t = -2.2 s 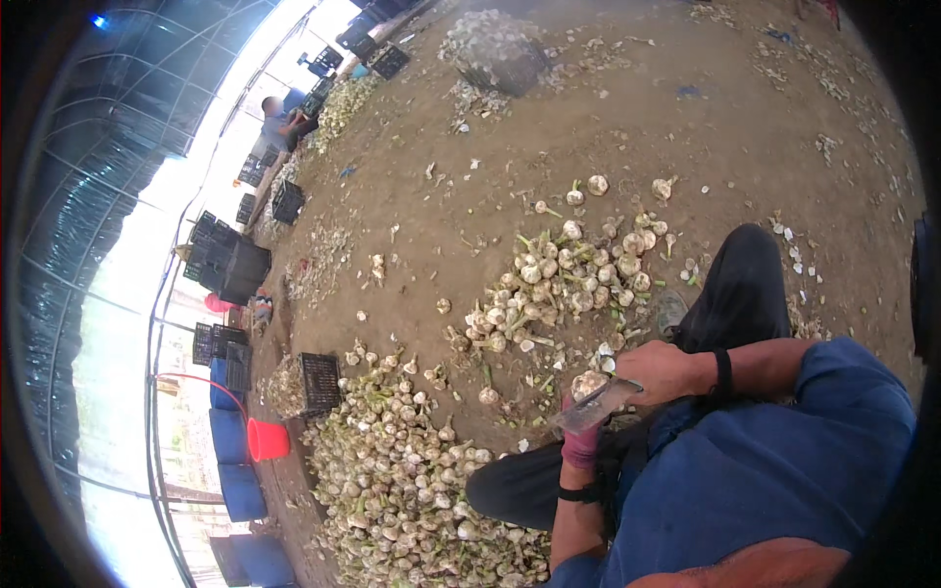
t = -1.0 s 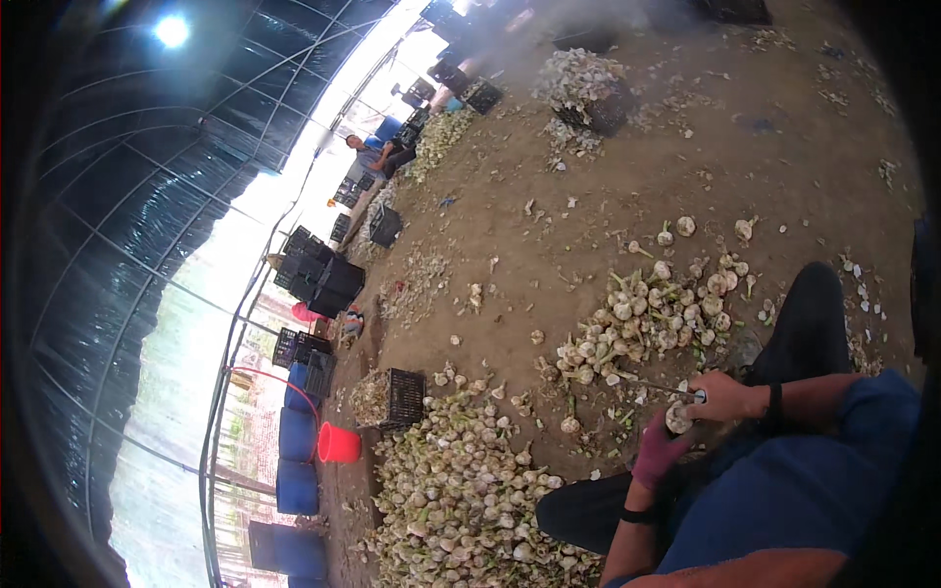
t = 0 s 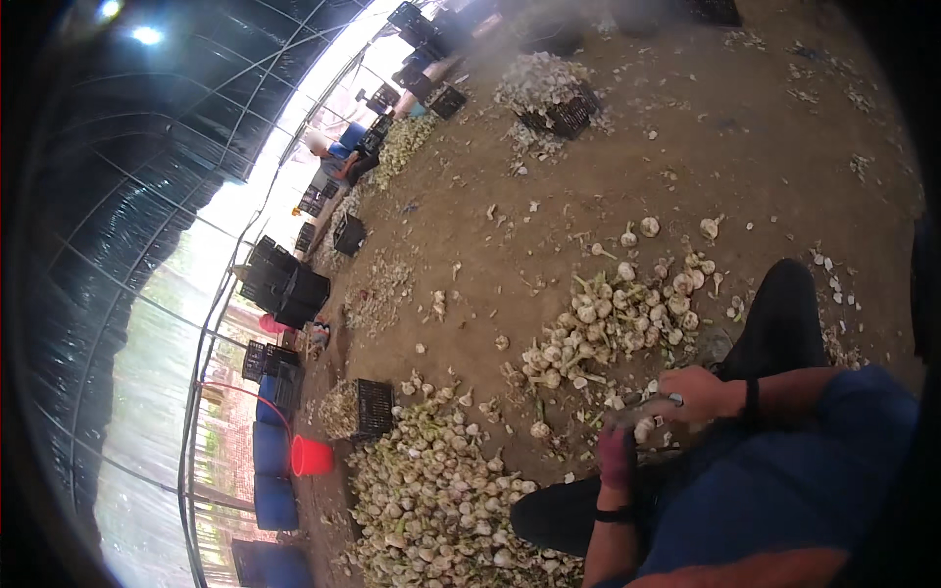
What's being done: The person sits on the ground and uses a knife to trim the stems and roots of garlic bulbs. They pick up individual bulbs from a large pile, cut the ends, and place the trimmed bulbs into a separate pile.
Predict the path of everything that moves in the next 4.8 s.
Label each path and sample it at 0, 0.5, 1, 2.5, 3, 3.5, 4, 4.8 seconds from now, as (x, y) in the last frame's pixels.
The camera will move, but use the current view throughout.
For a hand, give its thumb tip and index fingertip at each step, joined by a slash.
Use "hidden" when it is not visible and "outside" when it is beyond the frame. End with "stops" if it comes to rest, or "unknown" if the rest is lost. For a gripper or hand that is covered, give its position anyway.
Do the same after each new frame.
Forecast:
cleaver knife: (647, 409) (641, 412) (653, 374) (681, 356) (664, 350) (623, 362) (634, 432) (645, 406)
garlic bulb: hidden hidden hidden (669, 385) (654, 380) (623, 399) (628, 416) (631, 426)
left hand: (629, 415)/(630, 402) (644, 420)/(642, 412) (626, 423)/(631, 421) (674, 390)/(657, 376) (663, 389)/(649, 370) (644, 403)/(631, 386) (634, 430)/(640, 424) (635, 431)/(639, 422)
right hand: (662, 417)/(663, 396) (661, 415)/(665, 401) (674, 388)/(680, 381) (685, 361)/(698, 358) (666, 366)/(680, 361) (637, 386)/(643, 380) (661, 430)/(660, 409) (663, 409)/(671, 394)

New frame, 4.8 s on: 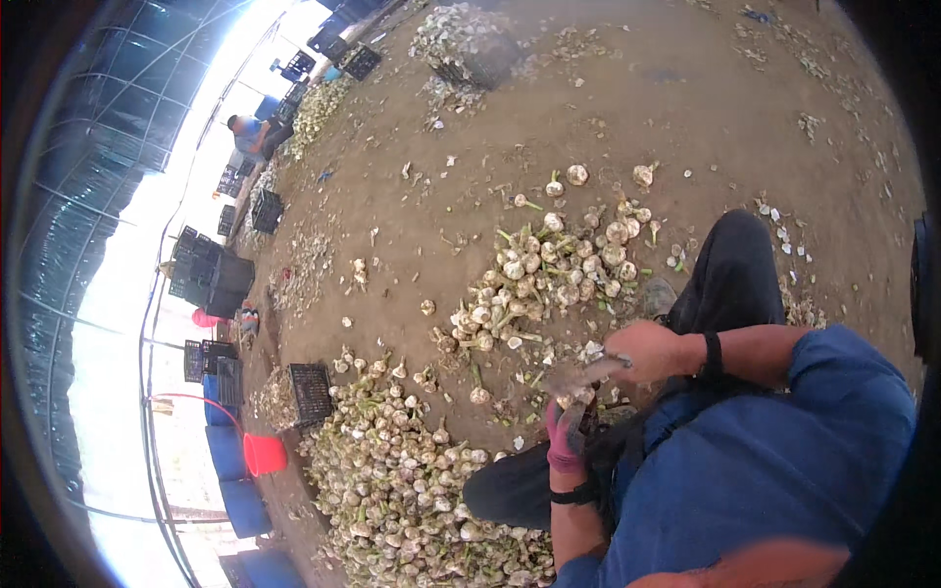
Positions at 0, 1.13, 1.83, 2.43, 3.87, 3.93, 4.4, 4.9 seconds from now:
cleaver knife: (588, 373) (590, 354) (584, 345) (576, 320) (591, 310) (579, 312) (552, 320) (569, 330)
garlic bulb: (575, 394) (584, 394) (600, 365) (593, 370) hidden hidden hidden hidden
left hand: (580, 400)/(584, 388) (595, 395)/(594, 389) (613, 376)/(598, 358) (593, 375)/(585, 356) (386, 479)/(394, 463) (377, 481)/(388, 469) (542, 382)/(533, 360) (543, 355)/(530, 303)
right hand: (610, 376)/(617, 359) (629, 360)/(635, 347) (603, 374)/(610, 355) (595, 343)/(598, 355) (611, 325)/(623, 320) (603, 322)/(616, 318) (580, 307)/(573, 302) (589, 307)/(583, 305)

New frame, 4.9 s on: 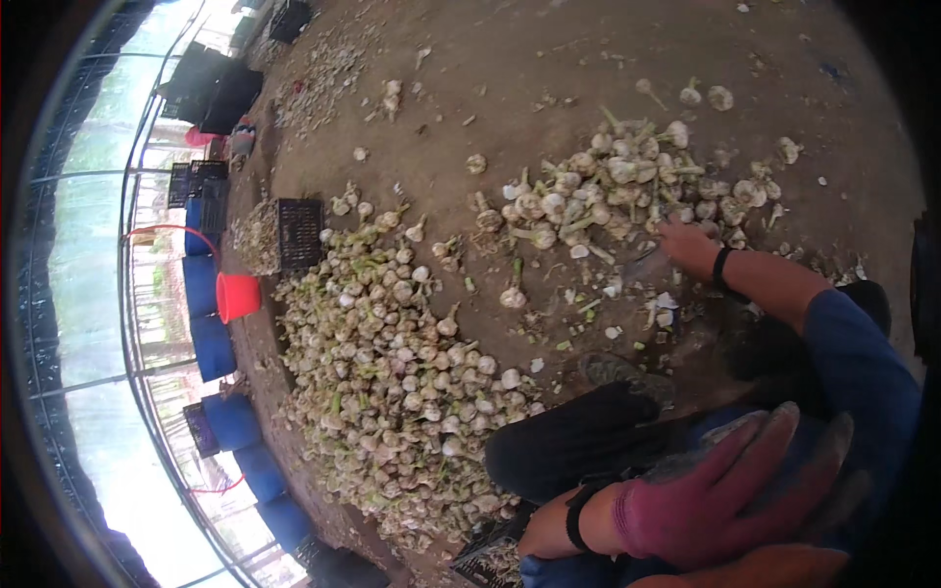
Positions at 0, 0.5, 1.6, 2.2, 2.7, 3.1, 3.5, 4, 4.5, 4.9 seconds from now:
cleaver knife: (647, 265) (691, 217) (675, 432) (653, 412) (702, 334) (661, 425) (691, 383) (678, 401) (704, 322) (713, 241)
garlic bulb: hidden hidden (666, 387) (638, 381) (650, 396) (666, 384) (665, 389) (665, 395) (668, 408) hidden
left hand: (790, 497)/(845, 459) (721, 402)/(706, 352) (673, 405)/(673, 379) (648, 404)/(648, 381) (665, 415)/(656, 378) (658, 401)/(665, 372) (656, 382)/(653, 366) (674, 387)/(661, 362) (666, 395)/(665, 384) (368, 428)/(382, 387)
right hand: (680, 252)/(674, 246) (700, 263)/(707, 249) (713, 433)/(718, 407) (694, 403)/(696, 385) (707, 376)/(709, 352) (686, 421)/(688, 393) (709, 405)/(716, 383) (704, 413)/(713, 391) (722, 347)/(729, 333) (728, 258)/(739, 250)

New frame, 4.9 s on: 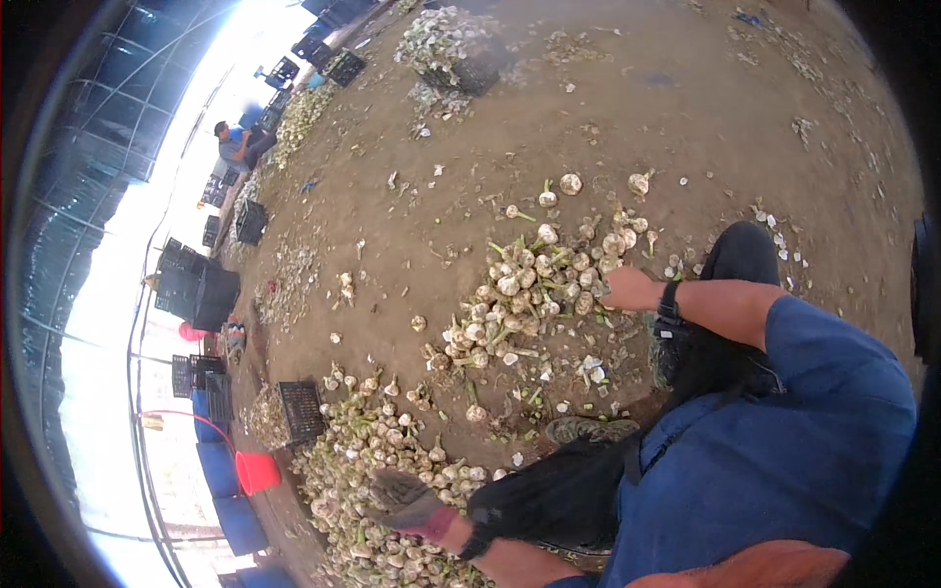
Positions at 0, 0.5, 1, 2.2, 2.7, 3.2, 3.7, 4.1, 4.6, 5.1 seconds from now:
cleaver knife: (587, 298) (569, 320) (560, 321) (597, 432) (614, 336) (594, 377) (576, 353) (594, 383) (604, 353) (593, 267)
garlic bulb: hidden hidden hidden (583, 405) (608, 445) (586, 415) (599, 396) (600, 418) (595, 428) hidden
left hand: (366, 505)/(373, 479) (523, 421)/(529, 407) (542, 400)/(538, 392) (570, 422)/(589, 401) (611, 438)/(601, 415) (609, 424)/(583, 403) (590, 425)/(568, 403) (585, 418)/(575, 403) (585, 423)/(576, 412) (404, 470)/(407, 455)
right hand: (603, 302)/(615, 291) (597, 311)/(594, 305) (578, 334)/(570, 320) (635, 414)/(620, 396) (640, 348)/(641, 339) (612, 402)/(616, 382) (593, 379)/(593, 396) (611, 397)/(613, 385) (629, 356)/(636, 345) (609, 282)/(618, 273)

